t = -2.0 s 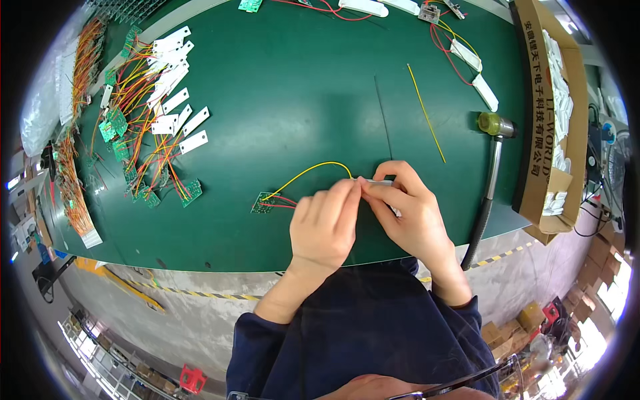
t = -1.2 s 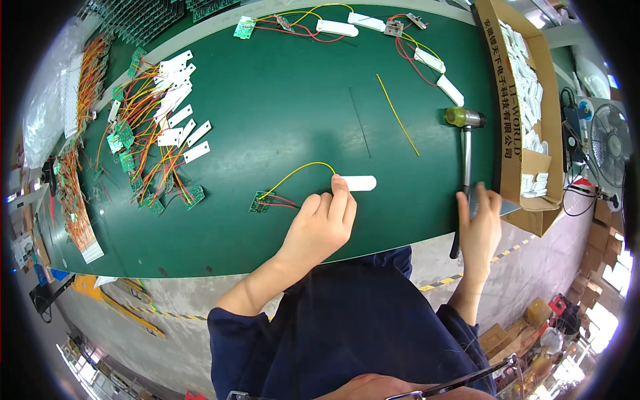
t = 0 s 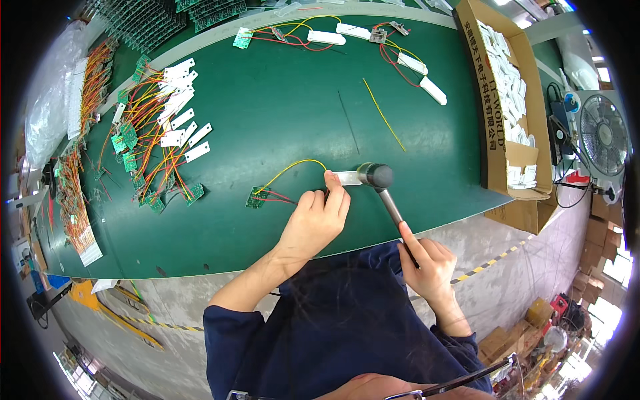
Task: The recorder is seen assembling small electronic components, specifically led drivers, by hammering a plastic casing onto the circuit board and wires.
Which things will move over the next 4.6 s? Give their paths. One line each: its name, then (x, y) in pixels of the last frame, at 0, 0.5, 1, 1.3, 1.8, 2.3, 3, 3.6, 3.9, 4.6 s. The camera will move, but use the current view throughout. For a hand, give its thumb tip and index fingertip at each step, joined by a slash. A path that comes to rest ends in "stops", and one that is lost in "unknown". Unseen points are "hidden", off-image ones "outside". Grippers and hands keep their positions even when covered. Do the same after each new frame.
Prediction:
mallet with yellow and black head: (391, 208) (399, 206) (401, 199) (395, 199) (380, 205) (385, 163) (346, 154) (344, 155) (354, 156) (384, 216)
white casing wired to green circuit board: (347, 178) (347, 177) (344, 180) (343, 179) (335, 178) (346, 181) (345, 190) stops
crumpled white cloth: hidden hidden hidden hidden hidden (390, 215) (376, 201) (375, 201) (389, 205) (415, 259)
left hand: (323, 198)/(331, 180) (323, 198)/(330, 181) (344, 209)/(351, 179) (341, 201)/(346, 184) (310, 172)/(317, 156) (320, 182)/(325, 176) (324, 186)/(329, 181) (327, 191)/(329, 184) (332, 191)/(331, 183) (342, 205)/(328, 196)
right hand: (405, 244)/(402, 223) (408, 241)/(406, 221) (411, 238)/(411, 216) (406, 237)/(405, 215) (396, 241)/(391, 221) (367, 199)/(381, 184) (347, 190)/(362, 171) (346, 192)/(360, 171) (360, 195)/(370, 176) (393, 248)/(400, 236)

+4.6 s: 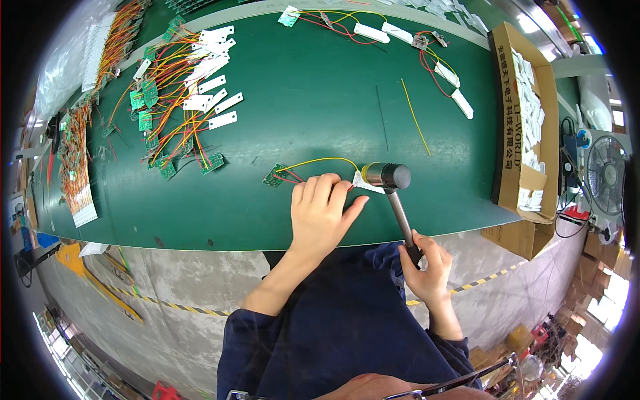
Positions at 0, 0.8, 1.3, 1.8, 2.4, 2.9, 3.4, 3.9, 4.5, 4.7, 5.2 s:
mallet with yellow and black head: (401, 215) (419, 202) (390, 205) (383, 205) (444, 190) (468, 201) (460, 199) (454, 188) (445, 181) (446, 179) (450, 186)
white casing wired to green circuit board: (368, 184) (347, 185) (344, 187) (348, 191) (347, 184) (438, 81) (445, 51) (444, 62) stops
crumpled white cloth: (423, 262) (438, 251) (424, 252) (440, 249) (457, 245) (471, 251) (464, 246) (460, 226) (447, 224) (448, 222) (454, 224)
left hand: (360, 199)/(349, 188) (351, 207)/(353, 185) (348, 209)/(348, 188) (352, 207)/(349, 193) (352, 200)/(348, 169) (433, 102)/(440, 49) (447, 62)/(447, 40) (403, 80)/(408, 61) (501, 110)/(500, 104) (496, 106)/(494, 103) (481, 105)/(484, 101)
right hand: (403, 249)/(412, 237) (418, 234)/(429, 224) (402, 236)/(409, 225) (406, 234)/(408, 218) (436, 228)/(450, 216) (454, 230)/(470, 219) (449, 228)/(463, 216) (449, 210)/(457, 200) (442, 209)/(449, 199) (442, 209)/(449, 200) (446, 208)/(454, 198)

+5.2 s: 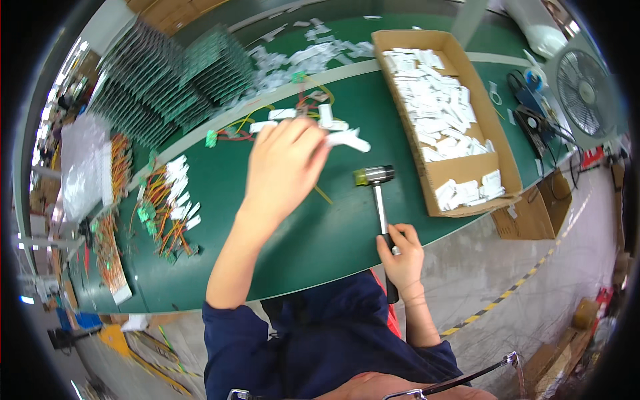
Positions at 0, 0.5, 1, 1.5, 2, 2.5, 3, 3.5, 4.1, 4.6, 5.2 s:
mallet with yellow and black head: (382, 216) (392, 211) (394, 211) (380, 216) stops
white plastic casing base: (341, 137) (273, 241) (274, 242) (270, 245) (282, 236) (285, 238) (284, 238) (282, 239) (266, 240) stops
circuit board wired to LED strip: hidden hidden hidden hidden hidden hidden hidden (151, 253) (210, 265) (250, 280) (261, 284)
crumpled white cloth: (396, 250) (404, 247) hidden hidden hidden (306, 254) (306, 253) (305, 253) (245, 265) (290, 291) (290, 299)
left hand: (325, 146)/(319, 144) (272, 250)/(269, 249) (238, 255)/(232, 250) (230, 266)/(227, 265) (190, 255)/(186, 254) (197, 249)/(186, 243) (200, 214)/(197, 208) (109, 236)/(108, 227) (144, 248)/(150, 237) (173, 250)/(178, 242) (256, 277)/(246, 268)
right hand: (381, 239)/(388, 226) (390, 234)/(395, 221) (395, 233)/(398, 218) (268, 250)/(267, 239) (297, 247)/(281, 239) (296, 243)/(286, 238) (297, 244)/(287, 241) (295, 243)/(285, 240) (228, 274)/(216, 251) (256, 275)/(245, 277) (256, 278)/(250, 277)

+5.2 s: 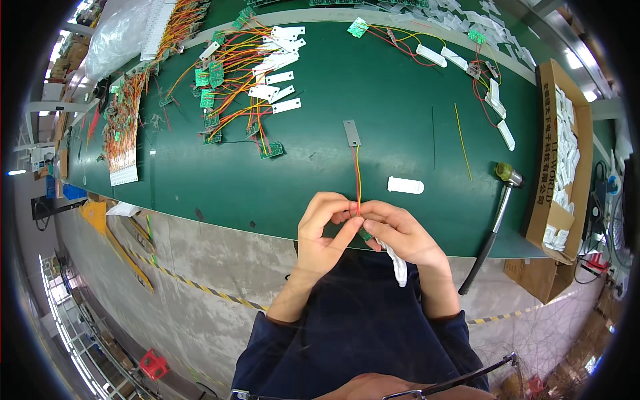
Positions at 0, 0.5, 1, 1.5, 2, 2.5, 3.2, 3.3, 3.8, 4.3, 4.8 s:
circuit board wired to LED strip: (364, 231) (366, 216) (371, 214) (388, 214) (378, 221) (376, 221) (362, 145) (339, 126) (324, 148) (317, 147) (318, 159)
crumpled white cloth: (397, 264) (401, 263) (402, 264) (408, 258) (404, 263) (404, 263) (394, 245) (397, 248) (435, 214) (436, 210) (430, 216)
left hand: (359, 219)/(354, 204) (344, 209)/(346, 207) (341, 206)/(338, 184) (328, 186)/(324, 164) (314, 172)/(305, 155) (317, 183)/(315, 168) (313, 198)/(311, 185) (324, 191)/(321, 182) (362, 190)/(355, 182) (383, 193)/(389, 176) (385, 194)/(390, 176)
right hand: (363, 223)/(347, 215) (370, 218)/(360, 209) (379, 211)/(362, 203) (398, 209)/(377, 203) (387, 215)/(369, 210) (387, 214)/(368, 207) (387, 184)/(385, 158) (387, 193)/(384, 171) (417, 197)/(412, 180) (418, 197)/(424, 179) (411, 200)/(413, 187)

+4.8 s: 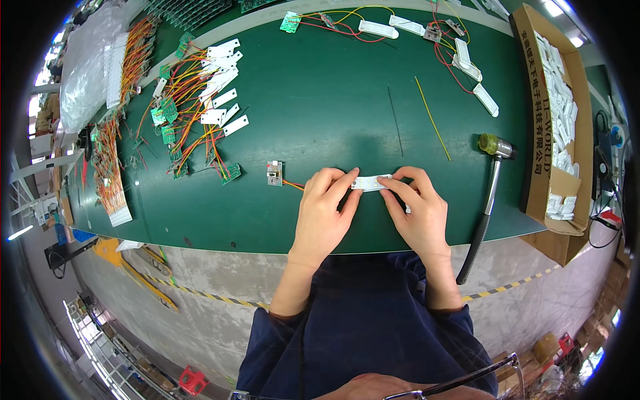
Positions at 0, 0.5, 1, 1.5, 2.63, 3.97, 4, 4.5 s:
white plastic casing base: (371, 183) (373, 181) (373, 182) (372, 183) (385, 181) (372, 183) stops
circuit board wired to LED strip: (275, 173) (275, 180) (275, 181) (275, 175) (273, 200) stops
translucent plastic cover: hidden hidden hidden hidden hidden (396, 176) (396, 176) (358, 227)
crumpled white cloth: (408, 208) (408, 208) hidden hidden (409, 212) hidden hidden (393, 254)
left hand: (356, 192)/(357, 172) (360, 192)/(356, 179) (355, 201)/(359, 185) (308, 194)/(305, 186) (370, 195)/(373, 182) (345, 199)/(361, 182) (338, 202)/(362, 184) (341, 242)/(346, 219)
right hand: (385, 193)/(384, 180) (386, 191)/(386, 182) (389, 194)/(386, 185) (391, 194)/(386, 184) (392, 196)/(393, 188) (450, 137)/(447, 122) (426, 193)/(422, 177) (367, 243)/(364, 215)

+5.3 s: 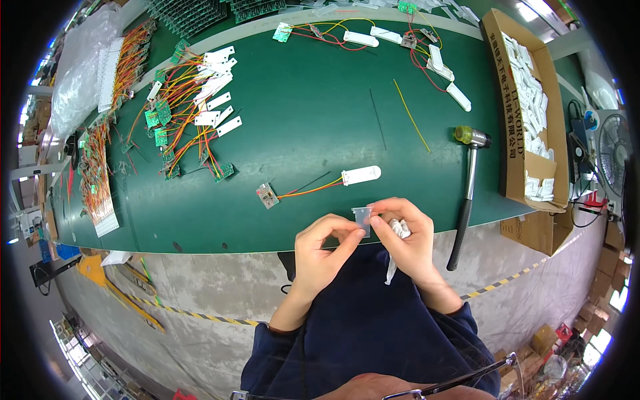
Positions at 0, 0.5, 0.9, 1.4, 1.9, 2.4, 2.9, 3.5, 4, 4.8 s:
circuit board wired to LED strip: (267, 195) (267, 195) (265, 196) (265, 195) (269, 173) (268, 174) (268, 174) (271, 171) stops
translucent plastic cover: (362, 220) (372, 184) (356, 183) (357, 184) (357, 185) (358, 183) (358, 182) (359, 181) stops
crumpled white cloth: (398, 231) (394, 211) hidden hidden hidden (382, 206) (383, 205) stops
left hand: (360, 233)/(355, 227) (356, 207)/(353, 194) (331, 191)/(330, 184) (334, 180)/(332, 176) (338, 176)/(337, 170) (339, 177)/(339, 171) (332, 193)/(331, 183) (338, 191)/(341, 173) (337, 190)/(342, 171) (339, 192)/(340, 178)
right hand: (371, 222)/(370, 204) (372, 196)/(373, 175) (369, 192)/(358, 174) (370, 193)/(358, 174) (369, 195)/(358, 175) (364, 190)/(356, 179) (365, 189)/(356, 180) (365, 190)/(357, 180) (366, 190)/(357, 180) (370, 188)/(359, 178)

